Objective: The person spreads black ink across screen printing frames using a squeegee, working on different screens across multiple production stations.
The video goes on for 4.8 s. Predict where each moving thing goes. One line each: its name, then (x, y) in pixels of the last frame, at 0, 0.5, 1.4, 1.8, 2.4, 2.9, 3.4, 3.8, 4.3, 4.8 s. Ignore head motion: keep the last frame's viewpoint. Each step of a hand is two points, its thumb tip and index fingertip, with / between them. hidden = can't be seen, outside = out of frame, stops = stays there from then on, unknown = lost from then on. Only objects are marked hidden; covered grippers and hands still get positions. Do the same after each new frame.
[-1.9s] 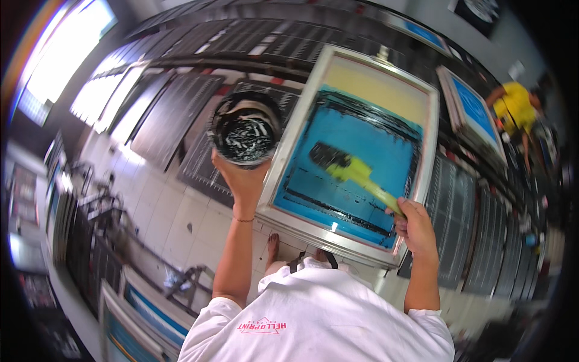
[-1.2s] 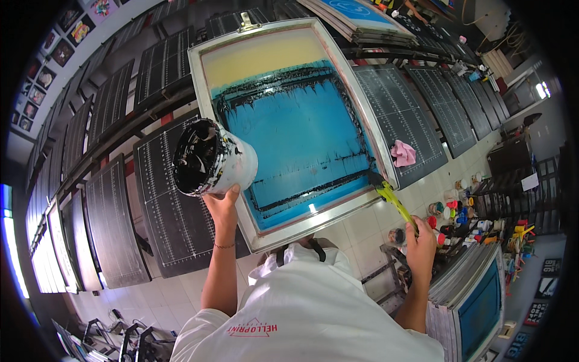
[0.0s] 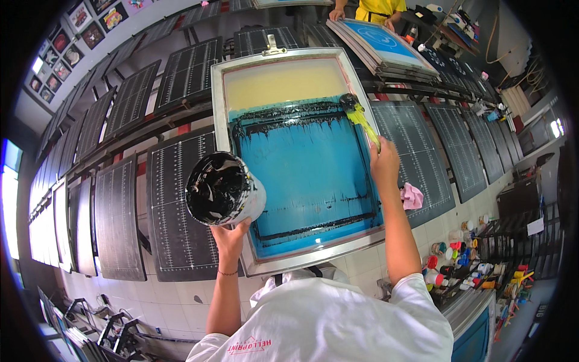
white tub of black ink: (225, 190) (282, 121) (268, 118) (294, 101) (262, 99) (216, 152) (209, 164) (192, 171) (186, 175) (196, 180)
lime green ink spatula: (361, 121) (363, 113) (359, 118) (367, 99) (354, 133) (366, 120) (340, 126) (287, 135) (256, 143) (250, 151)
left hand: (250, 217)/(223, 197) (290, 151)/(253, 126) (279, 147)/(240, 127) (300, 128)/(269, 106) (275, 127)/(234, 107) (239, 173)/(205, 159) (231, 185)/(201, 172) (216, 192)/(185, 180) (210, 193)/(178, 182) (217, 194)/(190, 188)
right hand: (374, 143)/(379, 138) (382, 144)/(383, 136) (381, 147)/(380, 141) (397, 132)/(389, 128) (403, 141)/(394, 155) (376, 149)/(377, 148) (344, 152)/(346, 158) (290, 161)/(293, 171) (261, 170)/(263, 178) (257, 181)/(261, 190)

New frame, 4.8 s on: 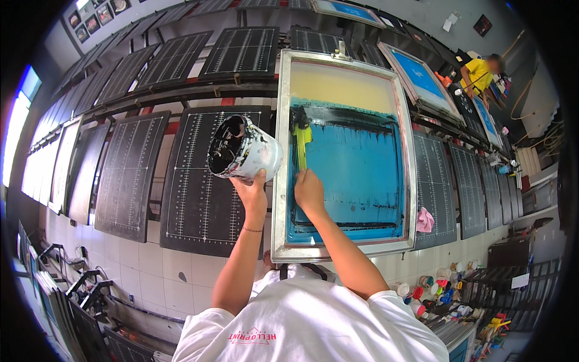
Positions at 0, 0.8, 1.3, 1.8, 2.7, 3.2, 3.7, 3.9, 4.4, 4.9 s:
white tub of black ink: (244, 150) (248, 137) (314, 115) (295, 111) (246, 141) (231, 148) (280, 123) (298, 116) (273, 109) (265, 142)
lime green ink spatula: (301, 139) (318, 118) (357, 134) (384, 151) (361, 149) (307, 145) (340, 121) (348, 127) (385, 131) (403, 138)
left hand: (265, 169)/(233, 156) (269, 159)/(238, 144) (311, 146)/(280, 114) (305, 132)/(271, 119) (259, 160)/(236, 147) (248, 167)/(224, 156) (287, 149)/(254, 126) (298, 145)/(266, 116) (285, 127)/(258, 117) (281, 165)/(248, 148)
right hand: (301, 169)/(300, 179) (328, 144)/(322, 149) (389, 167)/(390, 156) (426, 179)/(425, 165) (356, 173)/(355, 183) (310, 172)/(304, 181) (365, 157)/(362, 170) (382, 159)/(387, 162) (419, 169)/(422, 171) (400, 162)/(399, 169)

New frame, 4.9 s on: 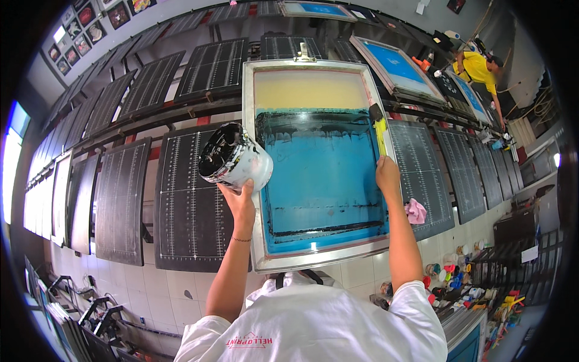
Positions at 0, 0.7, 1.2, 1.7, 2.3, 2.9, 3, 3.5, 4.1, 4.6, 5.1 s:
white tub of black ink: (234, 157) (231, 170) (227, 171) (227, 156) (260, 139) (234, 158) (232, 159) (218, 171) (225, 166) (288, 156) (256, 157)
lime green ink spatula: (380, 130) (282, 126) (291, 151) (311, 146) (343, 155) (418, 228) (415, 226) (352, 227) (340, 213) (355, 186) (418, 214)
left hand: (251, 179)/(220, 166) (249, 189)/(218, 178) (247, 187)/(215, 180) (245, 177)/(210, 168) (270, 165)/(231, 146) (246, 179)/(216, 163) (244, 180)/(215, 164) (232, 193)/(203, 177) (240, 192)/(215, 171) (284, 188)/(255, 151) (266, 181)/(243, 160)
right hand: (380, 155)/(381, 163) (298, 150)/(303, 157) (317, 175)/(324, 179) (349, 170)/(353, 183) (396, 184)/(398, 169) (450, 233)/(450, 226) (446, 228)/(445, 221) (390, 223)/(391, 216) (377, 228)/(375, 219) (420, 218)/(411, 203) (452, 224)/(450, 215)

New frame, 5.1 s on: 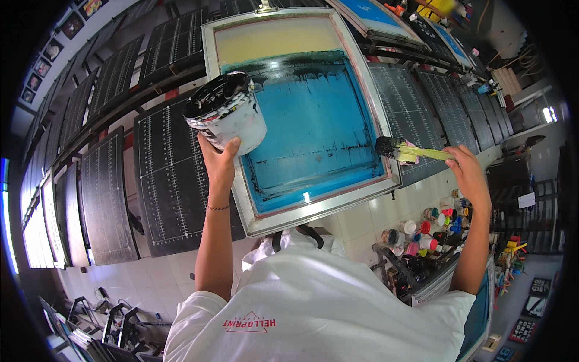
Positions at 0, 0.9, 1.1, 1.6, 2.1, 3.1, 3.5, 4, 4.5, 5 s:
white tub of black ink: (225, 113) (187, 142) (203, 131) (247, 102) (230, 120) (223, 125) (209, 141) (229, 124) (258, 98) (204, 113)
lime green ink spatula: (412, 151) (289, 148) (327, 120) (366, 118) (390, 195) (377, 144) (361, 75) (369, 42) (355, 138) (413, 171)
left hand: (239, 136)/(213, 120) (206, 165)/(177, 152) (221, 156)/(187, 140) (254, 128)/(217, 109) (243, 147)/(210, 125) (235, 153)/(203, 134) (226, 167)/(190, 152) (247, 154)/(207, 131) (264, 132)/(218, 101) (229, 138)/(182, 124)
right hand: (449, 159)/(446, 150) (333, 133)/(330, 126) (393, 117)/(384, 105) (443, 143)/(435, 114) (412, 219)/(413, 224) (397, 166)/(403, 171) (379, 82)/(390, 89) (405, 66)/(395, 84) (409, 148)/(407, 168) (446, 175)/(446, 167)

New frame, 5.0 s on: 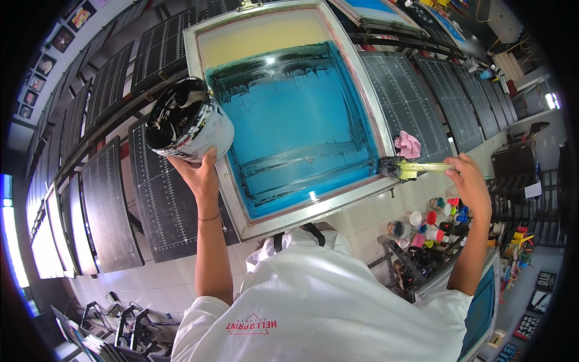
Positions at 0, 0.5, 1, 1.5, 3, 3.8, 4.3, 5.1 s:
white tub of black ink: (189, 122) (165, 148) (155, 159) (155, 161) (170, 142) (168, 177) (182, 173) (199, 127)
lime green ink spatula: (413, 168) (361, 167) (287, 216) (250, 183) (319, 136) (231, 121) (222, 98) (248, 113)
left hand: (216, 146)/(169, 134) (189, 170)/(150, 165) (177, 181)/(144, 173) (174, 184)/(144, 171) (197, 159)/(157, 157) (191, 189)/(157, 193) (208, 184)/(172, 190) (218, 153)/(164, 143)
right hand: (450, 173)/(449, 164) (403, 161)/(400, 153) (325, 235)/(332, 222) (272, 209)/(288, 211) (376, 142)/(372, 159) (250, 148)/(262, 147) (235, 122)/(247, 121) (322, 108)/(315, 139)

